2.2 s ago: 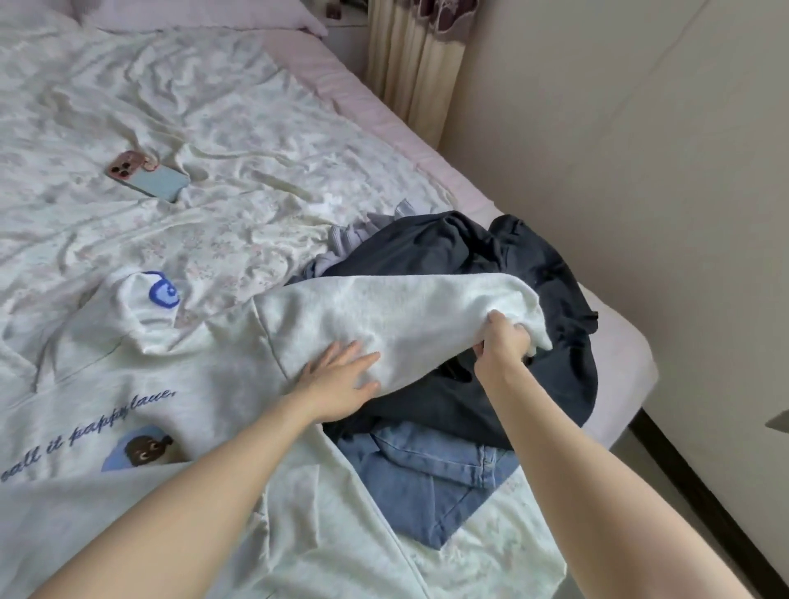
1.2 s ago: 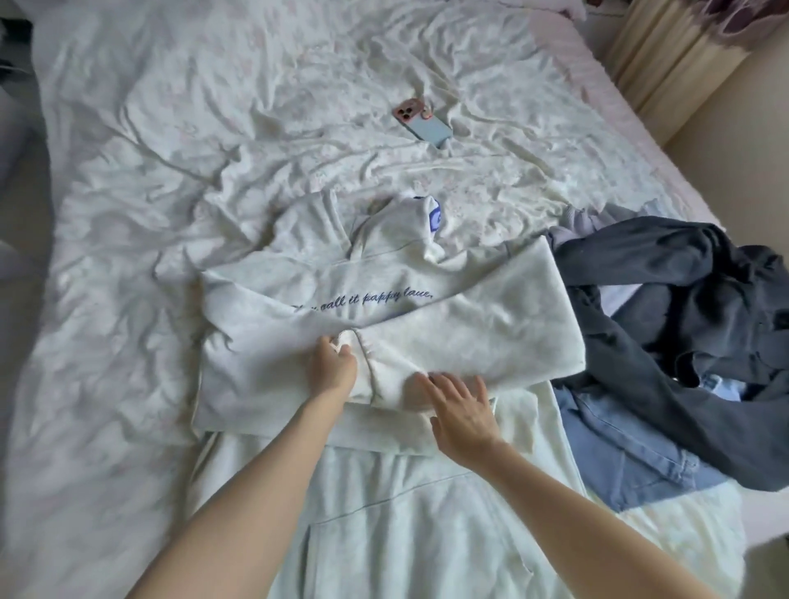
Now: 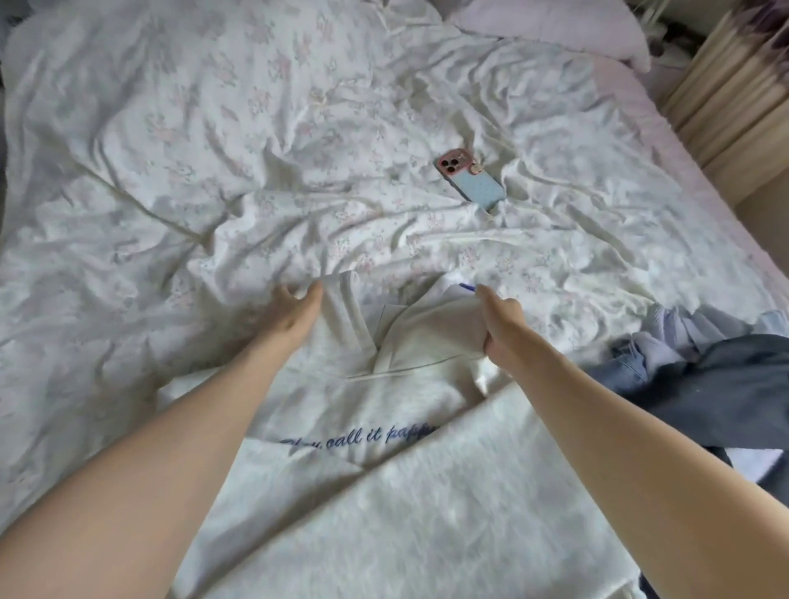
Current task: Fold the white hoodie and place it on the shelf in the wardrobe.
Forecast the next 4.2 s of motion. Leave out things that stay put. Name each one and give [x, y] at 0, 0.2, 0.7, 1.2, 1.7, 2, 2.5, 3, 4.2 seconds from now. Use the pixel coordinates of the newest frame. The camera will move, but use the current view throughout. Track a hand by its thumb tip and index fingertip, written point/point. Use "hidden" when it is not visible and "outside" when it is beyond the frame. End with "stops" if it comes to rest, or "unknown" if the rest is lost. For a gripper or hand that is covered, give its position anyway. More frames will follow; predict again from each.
white hoodie: [394, 482] [397, 468] [387, 468] outside outside outside outside outside outside
left hand: [317, 276]/[290, 280] [317, 249]/[298, 287] [314, 237]/[315, 244] [240, 467]/[258, 446] outside/[362, 585] outside [323, 471]/[305, 413] [277, 456]/[251, 453] outside
right hand: [475, 291]/[468, 301] [472, 272]/[467, 292] [472, 245]/[471, 233] [555, 455]/[551, 443] outside/[448, 591] outside [443, 457]/[438, 380] [472, 420]/[480, 409] outside

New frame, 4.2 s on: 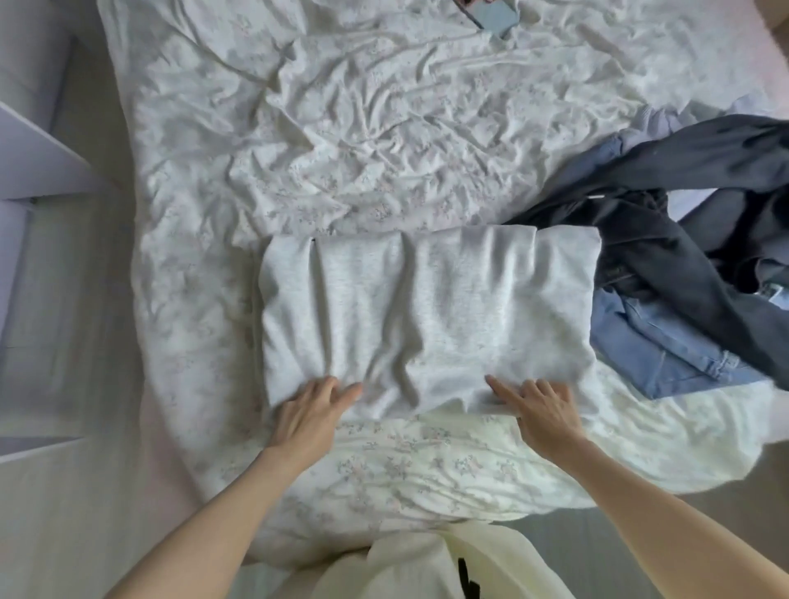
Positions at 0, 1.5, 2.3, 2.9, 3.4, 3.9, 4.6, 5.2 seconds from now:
white hoodie: [429, 324] [423, 326] [424, 318] [408, 316] [367, 286] [300, 316] [299, 323] [299, 325]
left hand: [323, 420]/[359, 382] [263, 235]/[245, 224] [403, 252]/[396, 225] [453, 345]/[458, 303] [294, 253]/[332, 268] [255, 285]/[251, 309] [208, 335]/[210, 340] [212, 347]/[209, 363]
right hand: [522, 410]/[486, 369] [530, 245]/[535, 223] [604, 254]/[609, 274] [555, 330]/[552, 334] [359, 290]/[350, 254] [333, 301]/[317, 278] [313, 330]/[301, 288] [313, 329]/[307, 294]

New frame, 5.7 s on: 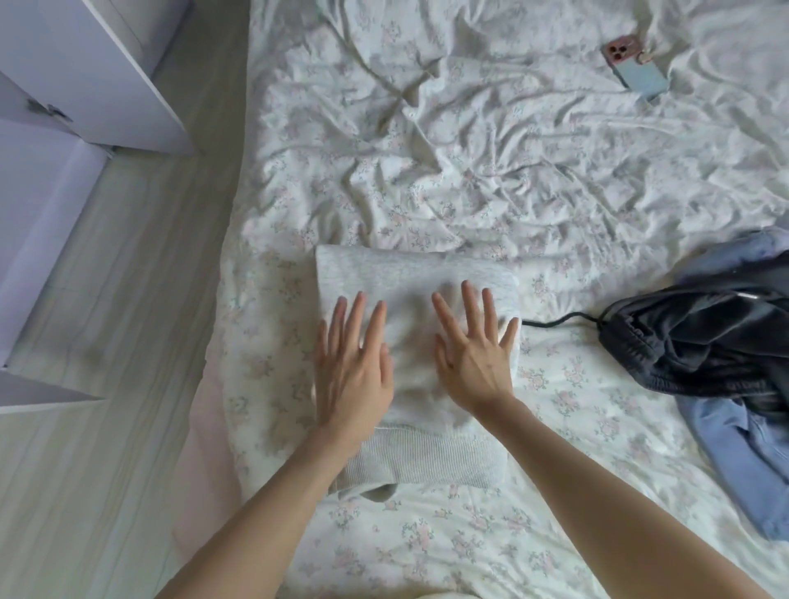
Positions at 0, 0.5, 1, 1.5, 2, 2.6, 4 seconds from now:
white hoodie: [417, 364] [412, 371] [411, 372] [400, 381] [431, 359] [437, 356] hidden
left hand: [381, 345]/[379, 306] [405, 350]/[388, 307] [417, 374]/[416, 325] [438, 304]/[424, 263] [374, 315]/[355, 317] [406, 288]/[384, 248] unknown
right hand: [436, 334]/[436, 292] [431, 353]/[441, 311] [433, 399]/[444, 358] [460, 385]/[510, 372] [514, 285]/[540, 258] [517, 337]/[542, 338] unknown

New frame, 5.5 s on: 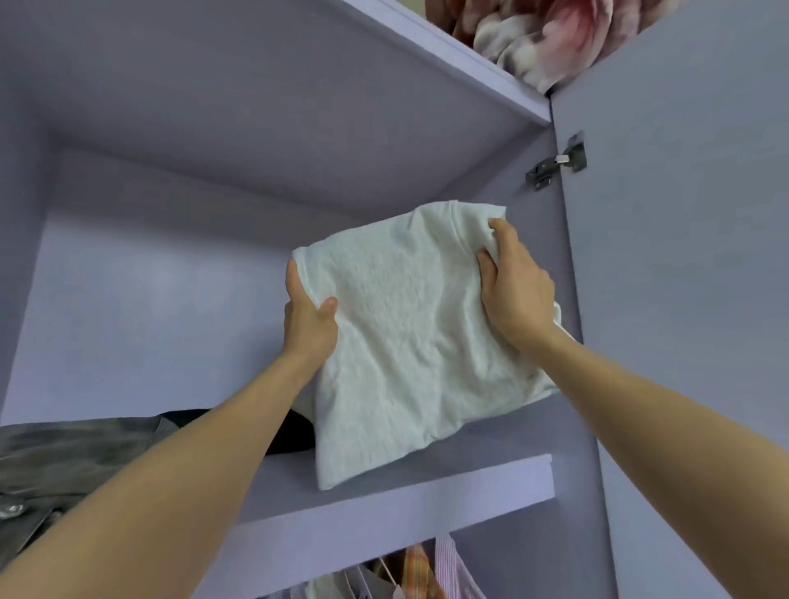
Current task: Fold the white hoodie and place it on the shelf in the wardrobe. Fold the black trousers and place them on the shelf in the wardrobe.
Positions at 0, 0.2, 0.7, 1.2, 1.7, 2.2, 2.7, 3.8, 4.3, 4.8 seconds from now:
white hoodie: [419, 333] [395, 336] [375, 402] [377, 410] [426, 390] [426, 390] hidden hidden hidden hidden
left hand: [329, 294]/[294, 251] [328, 298]/[300, 269] [324, 337]/[320, 326] [360, 383]/[349, 365] [343, 381]/[332, 350] unknown
right hand: [487, 249]/[491, 221] [450, 266]/[454, 246] [404, 337]/[398, 332] [383, 385]/[380, 373] [384, 377]/[368, 375] outside unknown

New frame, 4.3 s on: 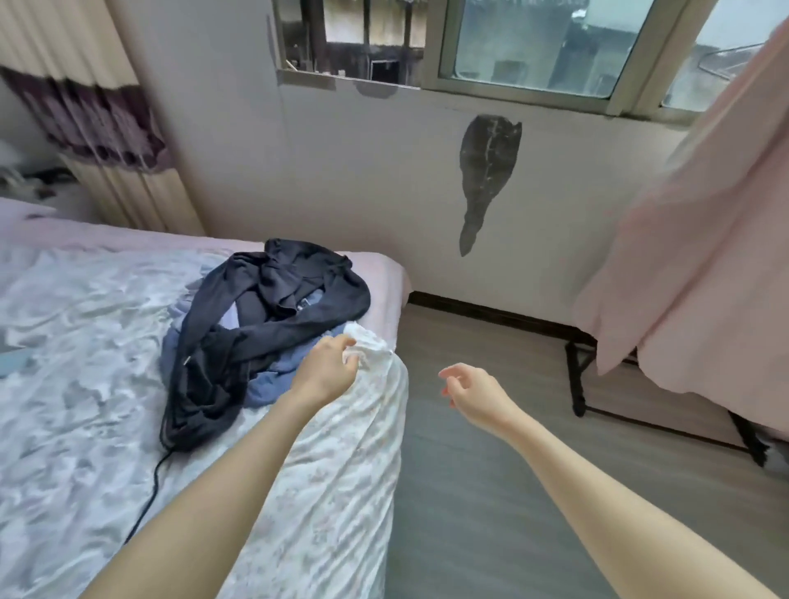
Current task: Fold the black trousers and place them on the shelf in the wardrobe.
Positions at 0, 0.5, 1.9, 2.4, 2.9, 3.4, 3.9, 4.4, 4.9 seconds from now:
black trousers: [277, 282] [277, 282] [283, 222] [322, 69] outside outside outside outside outside
left hand: [352, 354]/[351, 342] [318, 247]/[317, 246] [252, 169]/[253, 177] outside outside [714, 214]/[731, 229] outside outside outside/[771, 252]
right hand: [451, 377]/[434, 375] [380, 259]/[371, 261] [322, 174]/[321, 174] outside outside outside outside outside outside

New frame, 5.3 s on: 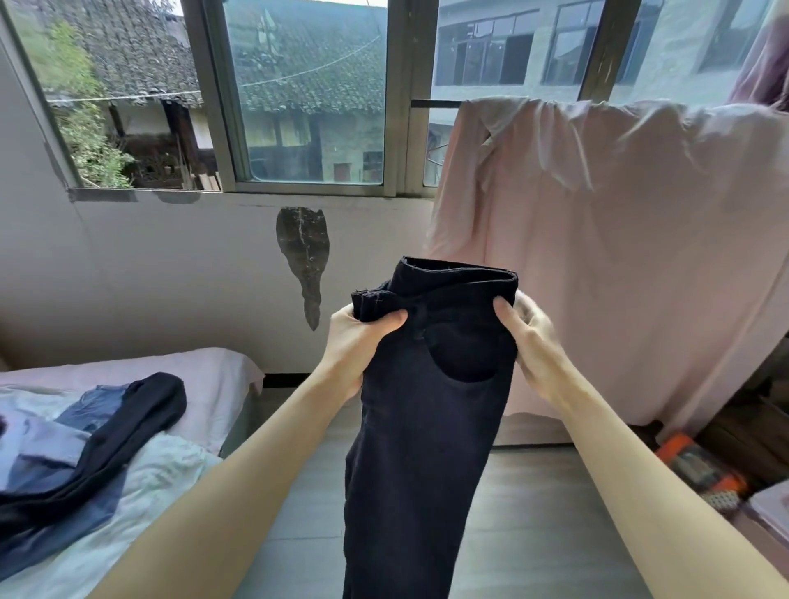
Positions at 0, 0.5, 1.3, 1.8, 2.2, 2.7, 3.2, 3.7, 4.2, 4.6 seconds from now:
black trousers: [425, 432] [344, 447] outside outside outside outside outside outside outside outside
left hand: [407, 313]/[401, 305] [288, 343]/[272, 336] outside outside outside outside outside outside outside outside
right hand: [490, 299]/[482, 287] [365, 271]/[357, 254] outside outside outside outside outside [153, 573]/[149, 586] [162, 598]/[165, 590] [189, 564]/[196, 569]

